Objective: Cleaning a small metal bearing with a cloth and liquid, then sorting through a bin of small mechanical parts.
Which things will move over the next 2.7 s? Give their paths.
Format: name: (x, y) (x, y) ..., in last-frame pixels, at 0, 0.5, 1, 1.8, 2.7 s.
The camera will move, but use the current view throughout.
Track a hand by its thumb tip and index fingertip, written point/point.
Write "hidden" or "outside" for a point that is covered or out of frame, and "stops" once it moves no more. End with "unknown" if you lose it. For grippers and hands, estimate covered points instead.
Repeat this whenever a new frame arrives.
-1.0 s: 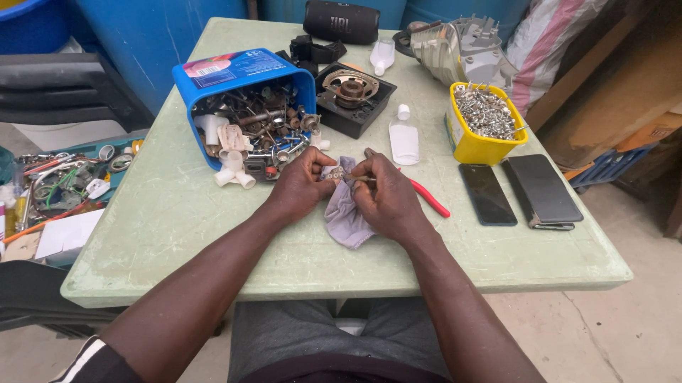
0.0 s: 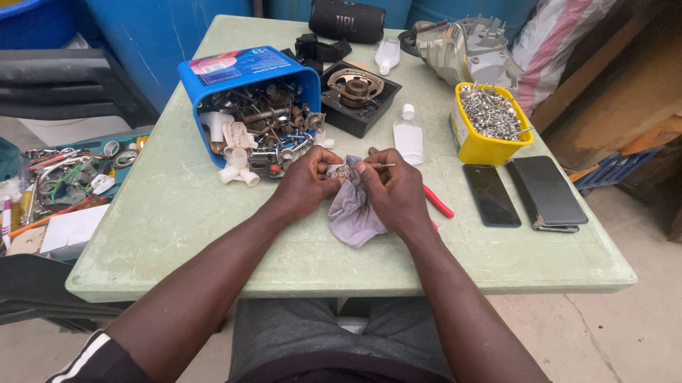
thin metal pick: (378, 166) (371, 162) (361, 161) (353, 161) (351, 159)
right hand: (360, 161)/(365, 164) (351, 158)/(366, 167) (352, 167)/(349, 161) (355, 145)/(350, 139) (356, 153)/(352, 118)

